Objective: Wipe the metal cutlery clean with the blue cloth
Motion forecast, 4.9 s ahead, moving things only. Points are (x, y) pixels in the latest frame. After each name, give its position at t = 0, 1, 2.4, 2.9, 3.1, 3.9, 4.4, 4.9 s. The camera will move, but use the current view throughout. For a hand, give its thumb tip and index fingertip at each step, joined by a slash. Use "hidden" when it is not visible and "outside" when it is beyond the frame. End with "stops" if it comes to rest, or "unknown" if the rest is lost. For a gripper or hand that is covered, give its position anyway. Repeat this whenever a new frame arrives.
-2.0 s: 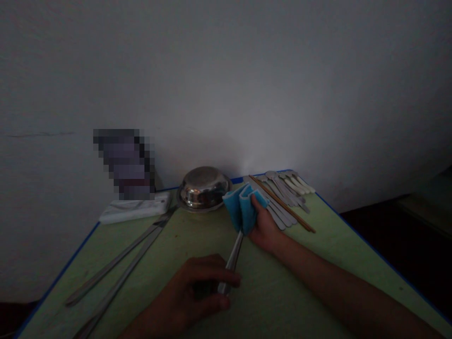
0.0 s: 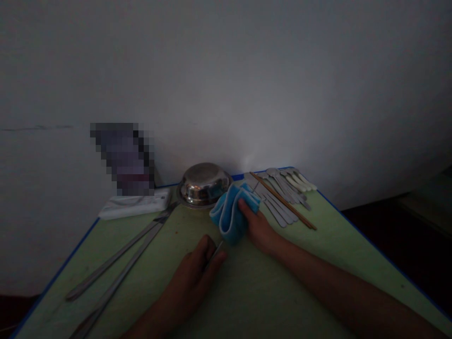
blue cloth: (231, 213) (241, 203) (240, 206) (230, 213) (249, 201) (227, 221) (234, 212) (228, 216)
metal table knife: (220, 246) (230, 235) (225, 232) (216, 242) (232, 229) (219, 250) (225, 245) (224, 252)
left hand: (223, 253)/(214, 265) (222, 264)/(213, 275) (215, 252)/(200, 279) (215, 252)/(205, 278) (212, 259)/(199, 285) (221, 258)/(219, 279) (224, 270)/(223, 276) (225, 265)/(218, 280)
right hand: (241, 200)/(232, 198) (245, 195)/(238, 195) (249, 192)/(242, 193) (244, 197)/(236, 197) (262, 189)/(248, 189) (234, 207)/(228, 207) (243, 198)/(236, 199) (228, 220)/(226, 205)

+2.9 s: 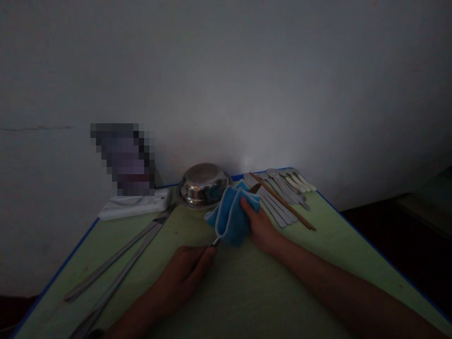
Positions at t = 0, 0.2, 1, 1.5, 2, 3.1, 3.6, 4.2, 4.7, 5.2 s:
blue cloth: (230, 214) (249, 202) (227, 221) (234, 212) (228, 216) (234, 208) (229, 214) (232, 213) (234, 209) (239, 205)
metal table knife: (216, 242) (232, 229) (219, 250) (226, 245) (224, 252) (228, 239) (224, 250) (225, 246) (228, 243) (231, 238)
left hand: (215, 252)/(205, 278) (212, 259)/(199, 284) (221, 258)/(219, 279) (224, 270)/(223, 276) (225, 265)/(218, 280) (224, 263)/(214, 281) (225, 267)/(214, 285) (218, 279)/(205, 295) (214, 285)/(207, 297) (213, 289)/(204, 298)
right hand: (244, 198)/(236, 198) (262, 189)/(248, 190) (235, 208)/(228, 207) (244, 198)/(236, 200) (228, 220)/(227, 206) (240, 198)/(235, 197) (233, 210)/(228, 204) (240, 200)/(233, 199) (243, 195)/(235, 196) (246, 192)/(237, 194)

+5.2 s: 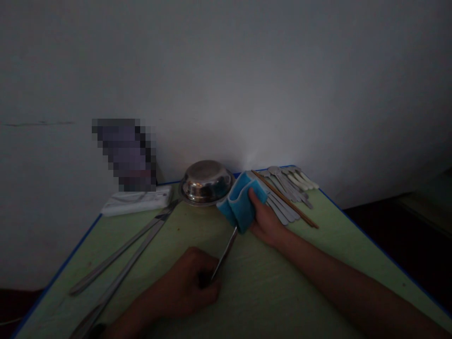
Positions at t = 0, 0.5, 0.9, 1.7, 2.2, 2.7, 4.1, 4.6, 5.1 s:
blue cloth: (241, 202) (232, 211) (231, 213) (247, 199) (246, 202) (252, 199) (242, 206) (247, 204) (249, 202)
metal table knife: (233, 234) (227, 245) (226, 247) (238, 236) (234, 234) stops
left hand: (216, 284)/(207, 293) (224, 271)/(213, 289) (228, 264)/(218, 281) (214, 289)/(203, 300) (227, 261)/(220, 281) (208, 257)/(195, 277) (222, 250)/(215, 264) (225, 250)/(216, 264) (221, 250)/(212, 271)
right hand: (249, 189)/(240, 191) (236, 206)/(233, 198) (237, 205)/(233, 199) (256, 187)/(245, 189) (250, 189)/(242, 192) (261, 187)/(251, 191) (247, 191)/(239, 196) (260, 186)/(243, 192) (263, 184)/(246, 190)

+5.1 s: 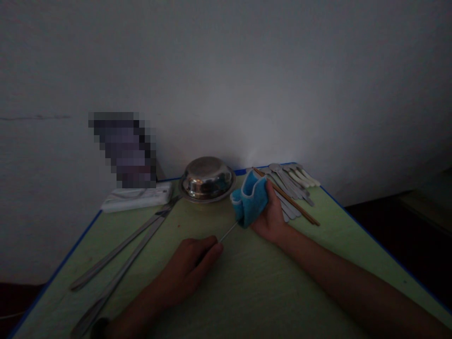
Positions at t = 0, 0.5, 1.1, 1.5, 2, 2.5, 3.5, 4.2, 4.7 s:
blue cloth: (250, 199) (246, 200) (250, 198) (246, 200) (240, 203) (238, 205) (235, 207) (238, 203) (245, 199)
metal table knife: (232, 229) (231, 230) (233, 228) (232, 231) (228, 233) (227, 237) (224, 235) (226, 234) (240, 236)
left hand: (222, 247)/(213, 267) (224, 246)/(215, 267) (220, 244)/(210, 272) (224, 248)/(213, 271) (225, 250)/(215, 271) (227, 255)/(215, 270) (224, 249)/(215, 270) (225, 253)/(212, 272) (226, 257)/(222, 265)
right hand: (265, 181)/(247, 186) (254, 185)/(242, 189) (261, 183)/(246, 186) (253, 187)/(245, 189) (245, 192)/(240, 193) (242, 194)/(238, 194) (244, 191)/(235, 195) (248, 188)/(236, 191) (254, 185)/(240, 190)

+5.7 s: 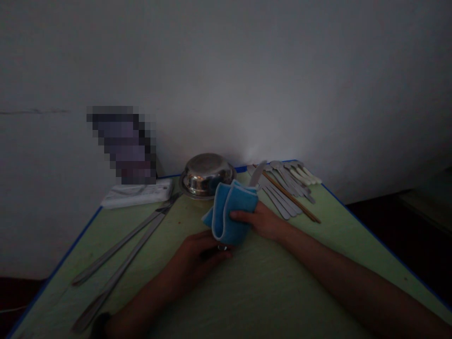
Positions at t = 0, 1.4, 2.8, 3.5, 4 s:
blue cloth: (230, 211) (246, 196) (258, 202) (254, 202) (252, 201)
metal table knife: (225, 245) (237, 232) stops
left hand: (228, 254)/(233, 254) (225, 276)/(235, 278) (221, 272)/(236, 275) (219, 274)/(231, 285) (220, 274)/(232, 285)
right hand: (233, 214)/(226, 201) (251, 184)/(244, 188) (258, 184)/(258, 200) (248, 184)/(248, 199) (247, 184)/(246, 198)

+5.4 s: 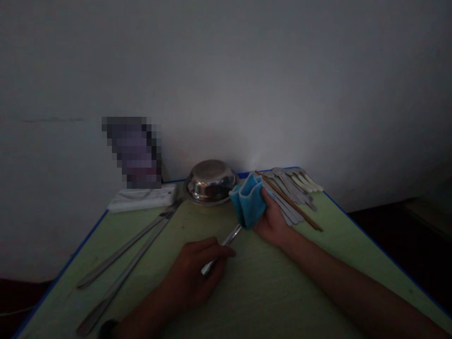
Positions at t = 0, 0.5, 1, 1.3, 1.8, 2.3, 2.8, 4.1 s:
blue cloth: (249, 200) (261, 208) (251, 206) (247, 202) (261, 202) (262, 202) (261, 202) (270, 201)
metal table knife: (237, 230) (242, 234) (237, 230) (235, 231) (240, 233) (239, 235) (241, 238) (243, 233)
left hand: (221, 257)/(234, 255) (229, 268)/(240, 267) (223, 260)/(234, 263) (223, 259)/(234, 264) (227, 266)/(237, 268) (225, 270)/(233, 278) (225, 280)/(230, 292) (225, 266)/(231, 241)
right hand: (259, 190)/(246, 191) (258, 194)/(261, 206) (254, 196)/(250, 198) (251, 194)/(246, 193) (258, 192)/(259, 206) (261, 193)/(257, 202) (258, 191)/(253, 198) (266, 191)/(267, 203)

